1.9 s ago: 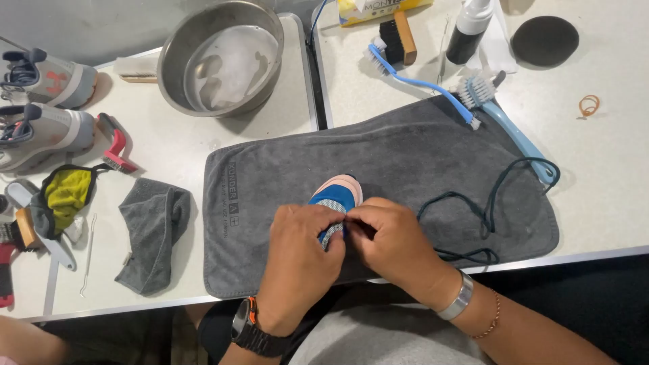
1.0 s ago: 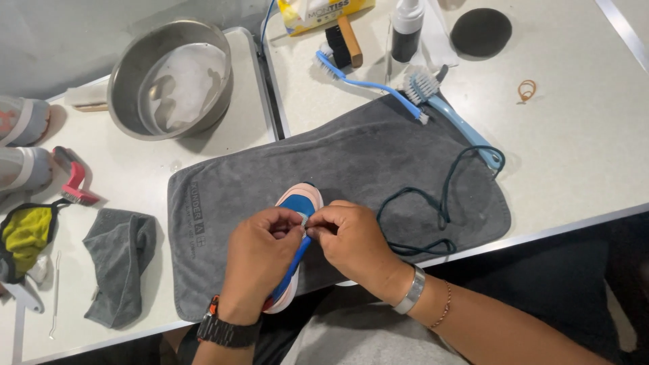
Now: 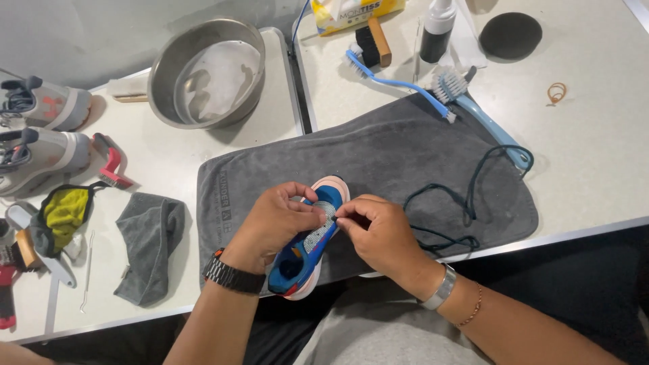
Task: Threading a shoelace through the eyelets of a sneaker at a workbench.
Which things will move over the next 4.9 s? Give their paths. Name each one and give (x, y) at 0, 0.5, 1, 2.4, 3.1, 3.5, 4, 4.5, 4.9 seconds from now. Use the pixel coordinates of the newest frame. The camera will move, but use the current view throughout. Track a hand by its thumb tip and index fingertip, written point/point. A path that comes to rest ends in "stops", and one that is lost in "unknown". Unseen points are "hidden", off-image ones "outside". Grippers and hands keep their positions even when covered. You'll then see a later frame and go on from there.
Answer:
left hand: (329, 220)/(316, 204) (325, 223)/(322, 204) (333, 222)/(324, 208) (326, 224)/(324, 211) (330, 219)/(315, 211) (325, 222)/(312, 210) (325, 226)/(326, 217) (325, 222)/(328, 219) (320, 222)/(319, 228)
right hand: (339, 219)/(336, 218) (342, 222)/(339, 220) (340, 223)/(337, 222) (335, 225)/(346, 217) (334, 215)/(341, 222) (335, 223)/(346, 224) (333, 225)/(346, 219) (329, 228)/(339, 217) (325, 233)/(325, 215)

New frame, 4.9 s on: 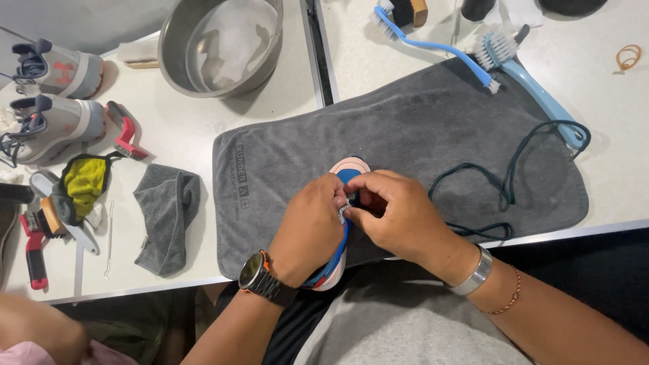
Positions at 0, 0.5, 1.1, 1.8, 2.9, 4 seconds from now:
blue and pink child's sneaker: (335, 225) (333, 230) (333, 231) (326, 227) (341, 255) (349, 254)
dark teal shoelace: (505, 190) (506, 193) (505, 194) (511, 188) (495, 180) (504, 181)
left hand: (340, 199)/(339, 205) (342, 200)/(343, 206) (342, 200)/(344, 184) (333, 202)/(335, 191) (350, 232)/(345, 246) (344, 238)/(335, 264)
right hand: (345, 212)/(346, 192) (359, 203)/(346, 202) (350, 204)/(343, 204) (317, 219)/(342, 185) (354, 241)/(343, 225) (351, 236)/(353, 242)

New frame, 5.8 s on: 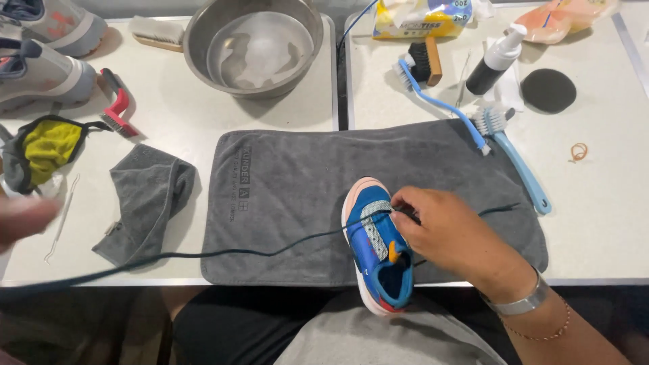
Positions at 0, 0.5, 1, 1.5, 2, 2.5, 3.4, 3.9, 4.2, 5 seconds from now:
blue and pink child's sneaker: (377, 243) (359, 225) (374, 242) (376, 237) (376, 237) (371, 233) (371, 235) (369, 236) (369, 236) (377, 236)
dark teal shoelace: hidden hidden (447, 206) (459, 207) (452, 213) (450, 213) (448, 221) (450, 216) (446, 211) (341, 228)

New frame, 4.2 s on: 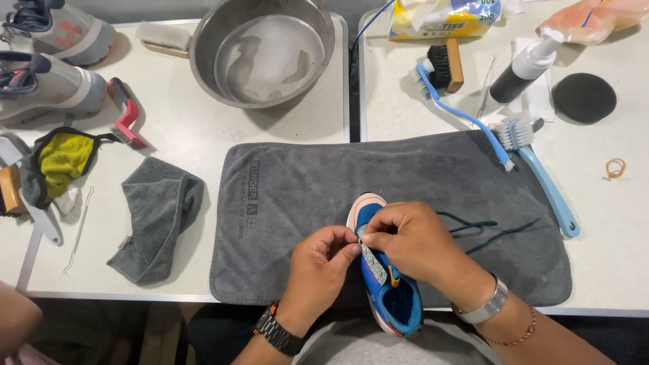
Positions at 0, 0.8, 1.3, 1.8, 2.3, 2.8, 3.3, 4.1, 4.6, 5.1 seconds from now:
blue and pink child's sneaker: (381, 266) (389, 265) (391, 269) (392, 270) (392, 284) (392, 284) (392, 284) (379, 259) (381, 251) outside
dark teal shoelace: (464, 227) (353, 242) (283, 245) (358, 242) (420, 236) (428, 213) (433, 234) (445, 147) (450, 120) (467, 133)
left hand: (358, 246)/(359, 245) (261, 235)/(267, 236) outside/(2, 283) (244, 238)/(241, 214) (329, 235)/(330, 236) (444, 152)/(488, 75) (443, 173)/(476, 184) unknown
right hand: (366, 237)/(367, 247) (371, 251)/(371, 243) (374, 253)/(377, 213) (400, 263)/(398, 220) (576, 259)/(564, 257) (511, 138)/(469, 114) (527, 177)/(469, 137) (383, 230)/(382, 231) (382, 237)/(384, 221) outside

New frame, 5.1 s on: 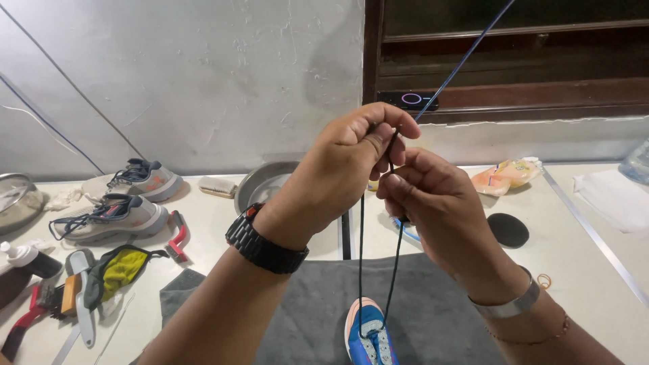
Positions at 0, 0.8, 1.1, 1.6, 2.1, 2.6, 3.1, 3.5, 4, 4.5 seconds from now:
blue and pink child's sneaker: (371, 345) (371, 345) (381, 361) (378, 364) (373, 363) (373, 363) (373, 363) outside stops
dark teal shoelace: (385, 243) (379, 243) (387, 234) (387, 237) (378, 234) (385, 245) (392, 255) (382, 252) (379, 258) (378, 265)
left hand: (386, 125)/(417, 139) (391, 159)/(387, 97) (367, 333)/(372, 317) (357, 336)/(359, 338) (361, 282)/(363, 253) (387, 149)/(387, 142) (401, 152)/(413, 155) (390, 143)/(393, 154) (387, 130)/(388, 156) (367, 137)/(378, 148)
right hand: (389, 176)/(384, 171) (375, 167)/(378, 176) (390, 166)/(388, 174) (384, 170)/(381, 177) (375, 182)/(370, 190) (386, 168)/(383, 187) (391, 157)/(385, 173) (377, 331)/(373, 311) (373, 351)/(373, 332) (375, 352)/(375, 333)

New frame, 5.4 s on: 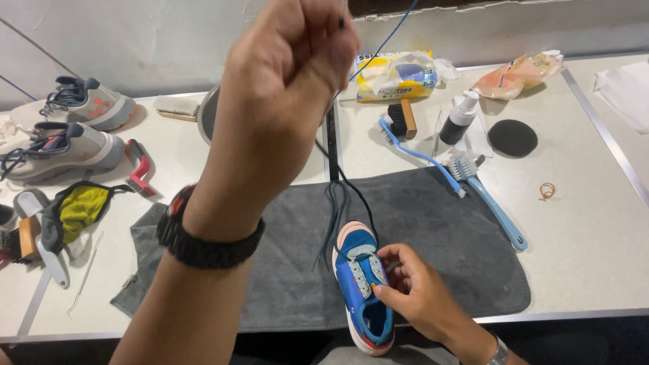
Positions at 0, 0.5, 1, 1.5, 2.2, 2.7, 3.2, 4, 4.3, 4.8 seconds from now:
blue and pink child's sneaker: (364, 287) (363, 282) (364, 278) (362, 280) (366, 282) (368, 284) (364, 281) stops
dark teal shoelace: (342, 188) (335, 207) (333, 208) (333, 209) (334, 213) (337, 213) (379, 264) (386, 270) (386, 267) (337, 215)
left hand: (353, 57)/(350, 66) (345, 263)/(346, 273) (363, 265)/(363, 278) (364, 266)/(368, 265) (358, 266)/(367, 261) (371, 269)/(376, 253) (357, 278)/(364, 255) (360, 275)/(368, 260) (346, 263)/(366, 248) (355, 261)/(370, 247)
right hand: (373, 289)/(378, 260) (372, 284)/(372, 262) (376, 276)/(375, 263) (375, 278)/(373, 260) (374, 288)/(373, 260) (384, 260)/(379, 264) (475, 244)/(468, 246) (561, 248)/(557, 248) (491, 260)/(488, 239) (383, 259)/(377, 259)

